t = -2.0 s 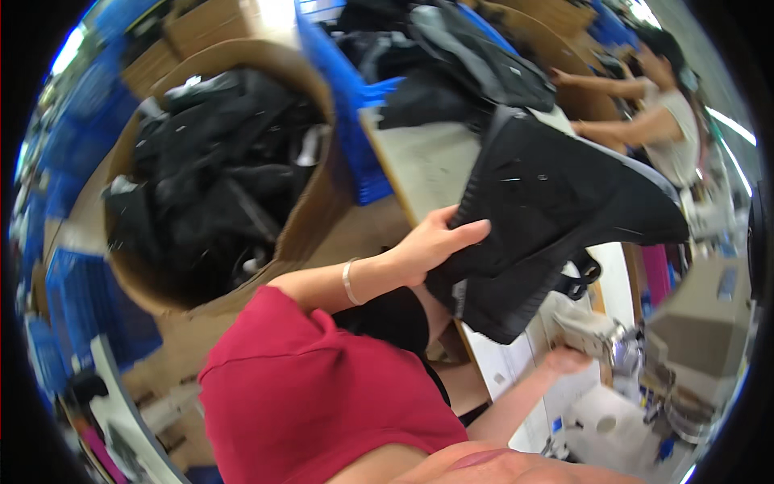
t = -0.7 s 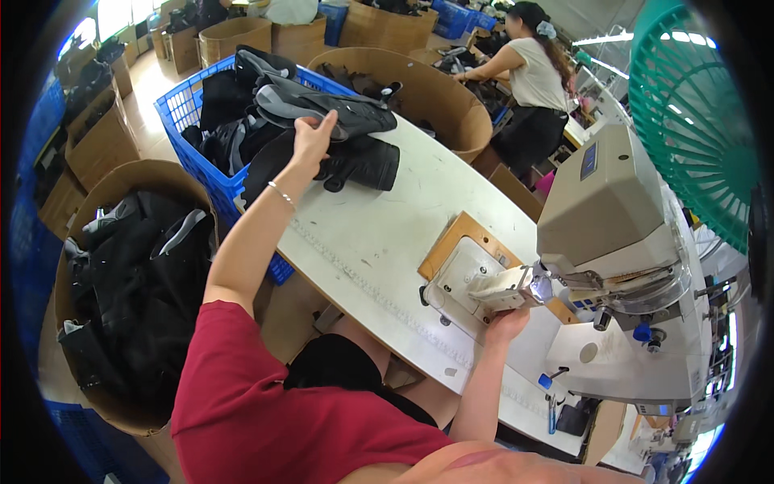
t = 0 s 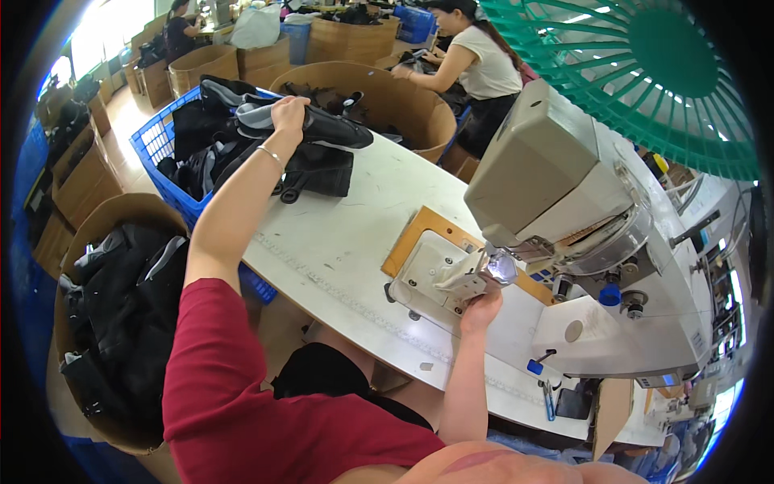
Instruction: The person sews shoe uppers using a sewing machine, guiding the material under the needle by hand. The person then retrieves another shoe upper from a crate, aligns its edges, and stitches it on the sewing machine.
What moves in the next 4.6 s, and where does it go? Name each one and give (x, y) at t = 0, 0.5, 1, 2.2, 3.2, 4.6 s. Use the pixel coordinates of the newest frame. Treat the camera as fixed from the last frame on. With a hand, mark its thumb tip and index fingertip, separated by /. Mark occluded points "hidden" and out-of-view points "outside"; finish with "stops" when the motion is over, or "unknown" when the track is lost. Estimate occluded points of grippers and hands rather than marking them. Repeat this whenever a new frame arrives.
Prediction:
black boot upper with buckle straps: (307, 126) (290, 257) (298, 297) (407, 317) (430, 324) (408, 336)
left hand: (311, 98)/(309, 102) (260, 235)/(241, 234) (296, 267)/(276, 255) (434, 294)/(421, 289) (470, 257)/(466, 249) (482, 261)/(488, 251)
right hand: (498, 283)/(484, 272) (412, 305)/(425, 284) (367, 280)/(375, 243) (478, 313)/(488, 315) (504, 290)/(518, 280) (506, 299)/(509, 291)

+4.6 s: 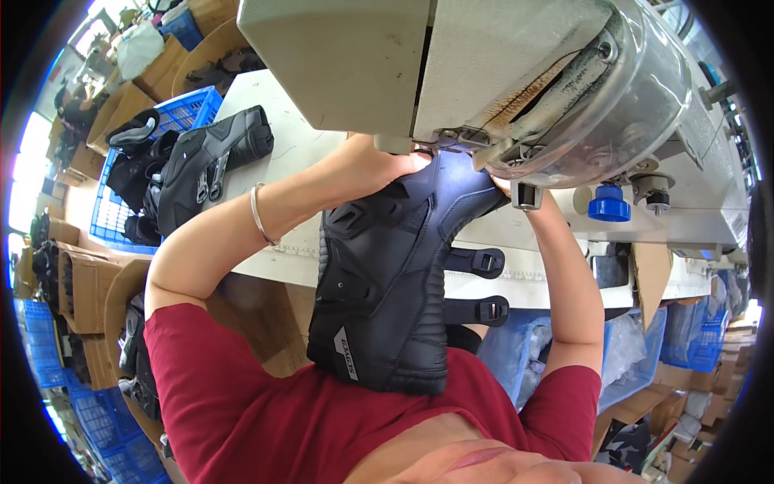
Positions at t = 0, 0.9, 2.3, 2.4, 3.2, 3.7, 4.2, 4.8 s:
black boot upper with buckle straps: (389, 266) (395, 267) (412, 255) (411, 257) (405, 261) (410, 259) (406, 253) (405, 248)
left hand: (425, 158)/(430, 140) (425, 156)/(425, 141) (422, 166)/(435, 162) (425, 169)/(438, 162) (424, 176)/(432, 144) (422, 174)/(437, 148) (418, 163)/(427, 138) (423, 160)/(433, 131)
right hand: (493, 171)/(493, 160) (523, 173)/(527, 162) (451, 344)/(455, 308) (445, 347)/(449, 314) (449, 337)/(458, 310) (440, 343)/(444, 321) (432, 334)/(430, 310) (432, 320)/(434, 293)

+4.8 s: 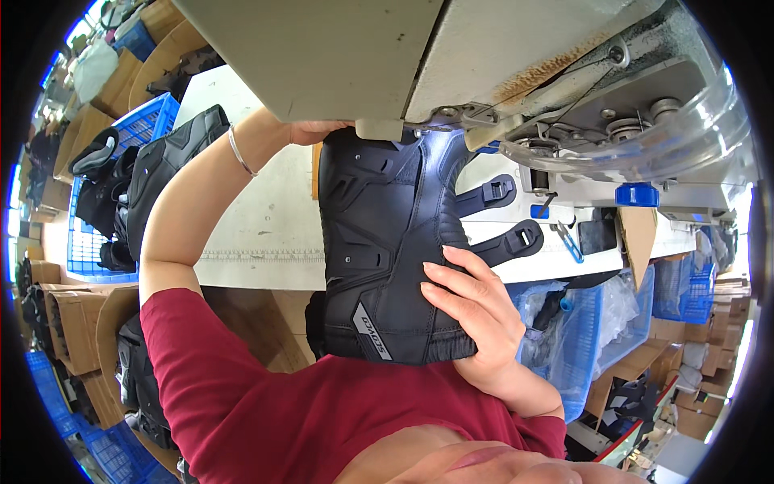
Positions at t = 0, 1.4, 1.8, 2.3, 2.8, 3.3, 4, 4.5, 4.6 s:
black boot upper with buckle straps: (394, 240) (437, 230) (443, 226) (448, 212) (455, 192) (462, 191) (458, 175) (453, 167) (453, 167)
left hand: (403, 141)/(409, 109) (395, 139)/(400, 126) (391, 133)/(394, 118) (390, 125)/(395, 106) (388, 110)/(396, 94) (386, 106)/(400, 98) (371, 126)/(389, 113) (371, 132)/(382, 121) (371, 132)/(381, 120)
right hand: (433, 313)/(434, 285) (504, 259)/(503, 237) (514, 246)/(509, 225) (519, 223)/(513, 203) (527, 183)/(520, 164) (449, 289)/(457, 269) (533, 217)/(528, 215) (556, 183)/(544, 183) (558, 182)/(544, 180)

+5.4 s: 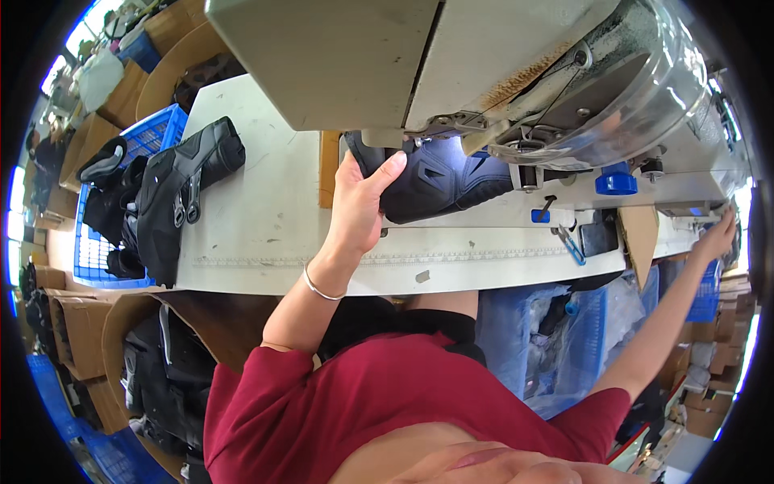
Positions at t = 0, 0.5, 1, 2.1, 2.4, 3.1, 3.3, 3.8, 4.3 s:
black boot upper with buckle straps: (447, 177) (453, 171) (451, 173) (449, 172) (426, 167) (385, 160) (380, 160) (385, 177) (386, 177)
left hand: (403, 154)/(399, 136) (404, 152)/(395, 130) (406, 155)/(396, 133) (336, 106)/(333, 108) (362, 153)/(360, 136) (375, 205)/(378, 186) (393, 309)/(416, 280) (358, 224)/(373, 191) (356, 216)/(373, 189)
right hand: (731, 214)/(730, 208) (723, 209)/(718, 200) (722, 204)/(724, 197) (540, 221)/(545, 202) (483, 116)/(485, 114) (470, 93)/(477, 92) (485, 182)/(450, 174) (478, 193)/(467, 191) (478, 193)/(466, 191)

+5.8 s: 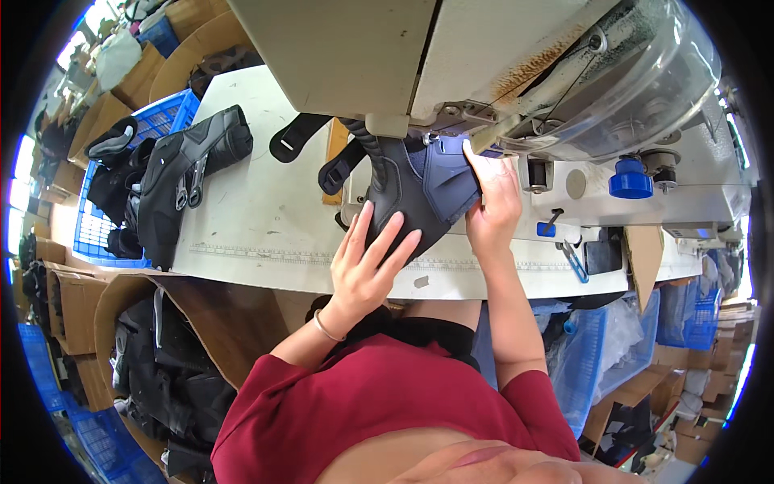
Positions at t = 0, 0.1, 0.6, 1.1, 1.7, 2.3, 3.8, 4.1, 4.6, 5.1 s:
black boot upper with buckle straps: (409, 172) (409, 173) (405, 171) (413, 168) (412, 160) (417, 153) (301, 171) (309, 192) (314, 190) (327, 196)
left hand: (396, 252)/(413, 234) (391, 250)/(410, 235) (392, 245)/(412, 231) (385, 231)/(415, 211) (387, 217)/(407, 199) (362, 188)/(386, 172) (357, 313)/(343, 258) (277, 249)/(284, 186) (245, 221)/(276, 192) (265, 230)/(298, 202)
right hand: (480, 189)/(478, 159) (483, 184)/(473, 153) (491, 172)/(471, 142) (481, 164)/(484, 152) (486, 169)/(489, 145) (483, 172)/(491, 157) (353, 203)/(346, 192) (374, 210)/(364, 198) (379, 214)/(368, 201) (402, 219)/(388, 203)

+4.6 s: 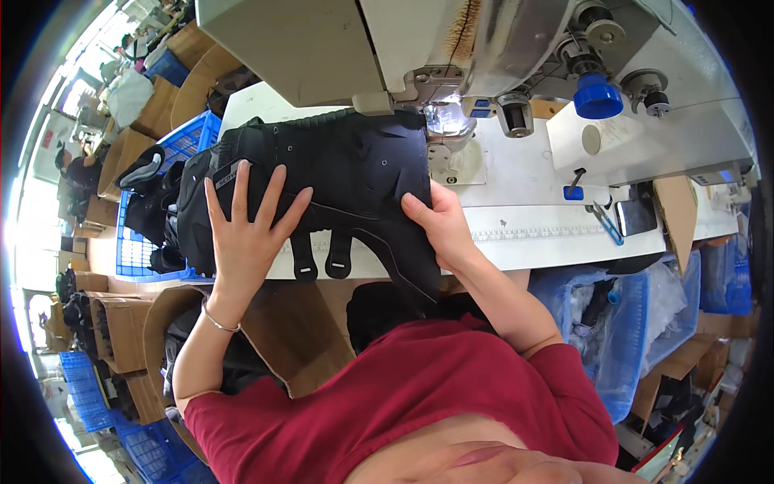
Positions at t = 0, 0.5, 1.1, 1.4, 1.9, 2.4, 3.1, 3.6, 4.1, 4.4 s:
black boot upper with buckle straps: (336, 179) (348, 183) (357, 179) (360, 174) (358, 161) (382, 148) (396, 143) (368, 146) (328, 285) (352, 286)
left hand: (276, 217)/(301, 186) (295, 222)/(321, 191) (302, 226)/(327, 191) (297, 229)/(326, 189) (276, 196)/(320, 159) (283, 142)/(317, 104) (281, 123)/(312, 94) (261, 166)/(292, 123) (183, 253)/(177, 194) (366, 196)/(336, 218)
right hand: (400, 193)/(389, 182) (423, 194)/(408, 182) (432, 197)/(419, 188) (434, 252)/(433, 256) (437, 230)/(442, 251) (427, 159)/(413, 166) (478, 197)/(459, 201) (434, 237)/(433, 210) (330, 245)/(352, 231) (355, 266)/(373, 255)

